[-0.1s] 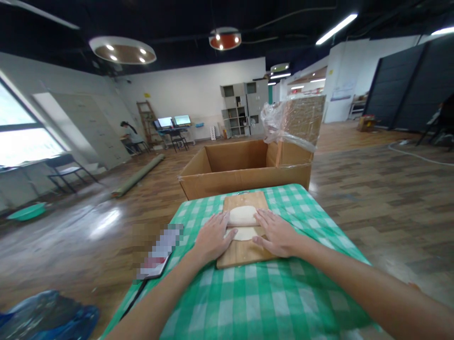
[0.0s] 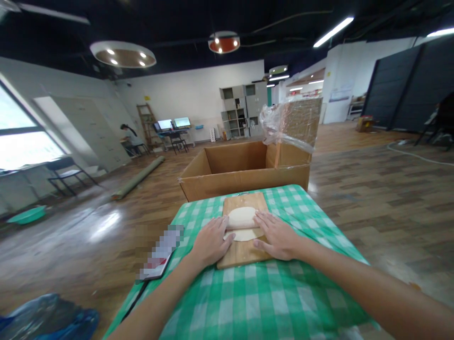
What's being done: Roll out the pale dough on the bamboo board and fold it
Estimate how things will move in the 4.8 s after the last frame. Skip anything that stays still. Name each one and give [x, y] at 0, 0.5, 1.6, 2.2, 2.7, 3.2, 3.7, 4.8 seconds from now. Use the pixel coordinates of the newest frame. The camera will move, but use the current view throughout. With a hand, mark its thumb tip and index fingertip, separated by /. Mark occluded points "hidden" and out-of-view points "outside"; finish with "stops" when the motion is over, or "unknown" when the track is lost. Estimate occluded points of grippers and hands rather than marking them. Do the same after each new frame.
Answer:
pale wooden rolling pin: [242, 226] [241, 237] [236, 214] [242, 223] [243, 239] [244, 241] [242, 222] [243, 237]
left hand: [232, 234]/[229, 219] [229, 253]/[226, 232] [224, 207]/[227, 200] [231, 222]/[230, 216] [236, 262]/[229, 231] [235, 272]/[229, 236] [236, 217]/[235, 211] [240, 255]/[232, 228]
right hand: [254, 245]/[254, 219] [264, 261]/[255, 230] [241, 200]/[244, 196] [247, 226]/[249, 211] [261, 278]/[257, 234] [264, 290]/[258, 239] [250, 220]/[249, 215] [260, 273]/[255, 232]

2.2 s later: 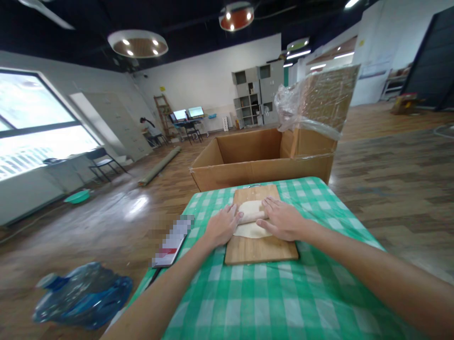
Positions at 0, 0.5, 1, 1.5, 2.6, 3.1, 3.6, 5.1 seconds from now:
pale wooden rolling pin: [252, 217] [253, 237] [254, 240] [253, 216] [253, 235] [253, 237] [257, 212] [254, 238]
left hand: [240, 216]/[240, 209] [244, 260]/[238, 227] [244, 270]/[237, 233] [246, 211]/[245, 204] [249, 253]/[242, 223] [248, 264]/[241, 226] unknown
right hand: [258, 222]/[260, 205] [272, 283]/[268, 232] [275, 298]/[270, 239] [261, 215]/[261, 209] [270, 277]/[267, 230] [273, 284]/[267, 235] [265, 204]/[261, 199] [279, 285]/[273, 237]

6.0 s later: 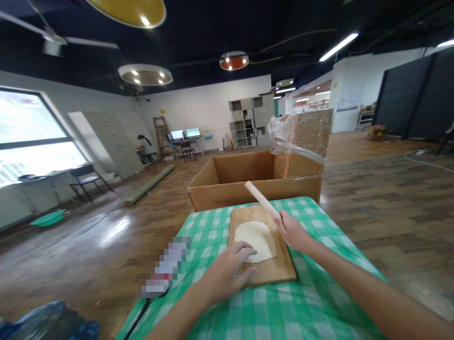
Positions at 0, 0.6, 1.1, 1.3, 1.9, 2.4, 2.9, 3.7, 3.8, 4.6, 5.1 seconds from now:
pale wooden rolling pin: [265, 203] [274, 200] [280, 199] [279, 200] [277, 202] [276, 203] [273, 206] [270, 208] [270, 208] [272, 209] [266, 213]
pale sheet of dough: [255, 240] [256, 239] [259, 233] [259, 244] [266, 244] [265, 246] [259, 246] [260, 247] [260, 247] [257, 245] [264, 256]
left hand: [250, 269]/[255, 256] [248, 264]/[255, 262] [249, 223]/[249, 227] [254, 214]/[252, 219] [273, 251]/[268, 228] [270, 251]/[266, 228] [247, 238]/[246, 225] [244, 236]/[240, 232] [243, 235]/[241, 231] [250, 235]/[244, 222] [258, 239]/[254, 226]
right hand: [277, 220]/[278, 226] [283, 216]/[283, 220] [287, 213]/[288, 218] [287, 214]/[287, 218] [285, 216]/[286, 220] [283, 218]/[285, 222] [281, 220]/[283, 223] [279, 222]/[281, 224] [279, 223]/[281, 224] [277, 227]/[283, 231] [269, 234]/[278, 239]

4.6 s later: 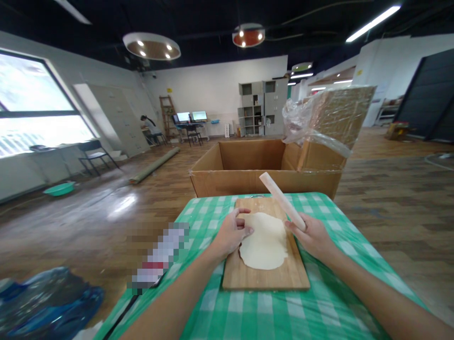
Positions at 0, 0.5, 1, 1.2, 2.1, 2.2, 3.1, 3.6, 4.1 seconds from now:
pale wooden rolling pin: [284, 203] [278, 206] [288, 207] [287, 207] [296, 209] [296, 209] [293, 205] [278, 213] [260, 240]
pale sheet of dough: [264, 242] [271, 255] [271, 255] [273, 262] [269, 246] [269, 245] [262, 244] stops
left hand: [258, 230]/[250, 214] [267, 236]/[262, 220] [266, 230]/[266, 236] [268, 234]/[269, 241] [253, 227]/[250, 227] [252, 226]/[248, 227] [245, 219]/[243, 225] [224, 203]/[229, 210] [253, 227]/[252, 218]
right hand: [289, 223]/[295, 229] [280, 231]/[289, 237] [279, 230]/[282, 235] [278, 232]/[288, 240] [282, 222]/[289, 228] [282, 222]/[289, 228] [283, 222]/[286, 226] [281, 229]/[289, 235] [271, 247]/[275, 243]

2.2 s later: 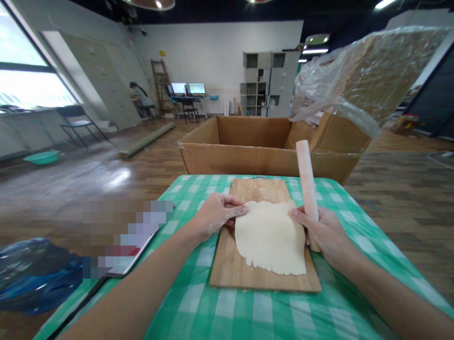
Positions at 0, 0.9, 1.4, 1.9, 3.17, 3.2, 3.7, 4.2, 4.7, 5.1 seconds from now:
pale wooden rolling pin: [309, 195] [304, 191] [284, 199] [259, 229] [255, 208] [255, 208] [260, 225] [252, 205] [251, 205] [256, 222]
pale sheet of dough: [271, 237] [262, 234] stops
left hand: [251, 211]/[245, 212] [242, 202]/[238, 209] [217, 181]/[223, 190] [252, 213]/[251, 202] [242, 194]/[244, 189] [242, 196]/[245, 191] [240, 223]/[240, 211] [239, 191]/[243, 183] [239, 192]/[243, 184] [242, 216]/[239, 201]
right hand: [289, 210]/[296, 217] [290, 209]/[291, 214] [287, 218]/[295, 225] [273, 239]/[277, 233] [268, 197]/[267, 195] [268, 198]/[267, 196] [275, 240]/[274, 211] unknown

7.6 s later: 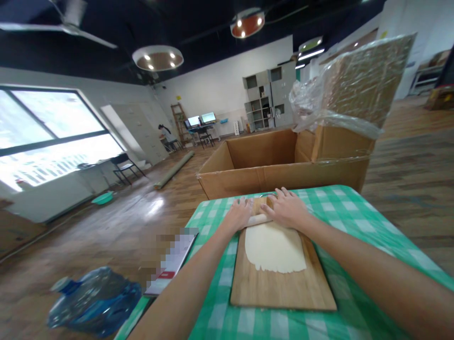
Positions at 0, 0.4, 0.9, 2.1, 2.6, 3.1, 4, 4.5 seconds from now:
pale wooden rolling pin: [259, 219] [263, 228] [263, 231] [268, 238] [265, 228] [260, 215] [269, 239] [266, 217]
left hand: [249, 209]/[252, 203] [251, 225]/[253, 217] [250, 224]/[251, 215] [259, 240]/[251, 222] [253, 220]/[250, 209] [251, 206]/[254, 197] [262, 245]/[253, 223] [253, 210]/[256, 201]
right hand: [263, 207]/[270, 199] [270, 223]/[275, 212] [270, 233]/[274, 216] [276, 255]/[279, 221] [270, 227]/[273, 211] [262, 202]/[268, 194] [284, 272]/[279, 226] [269, 209]/[267, 200]

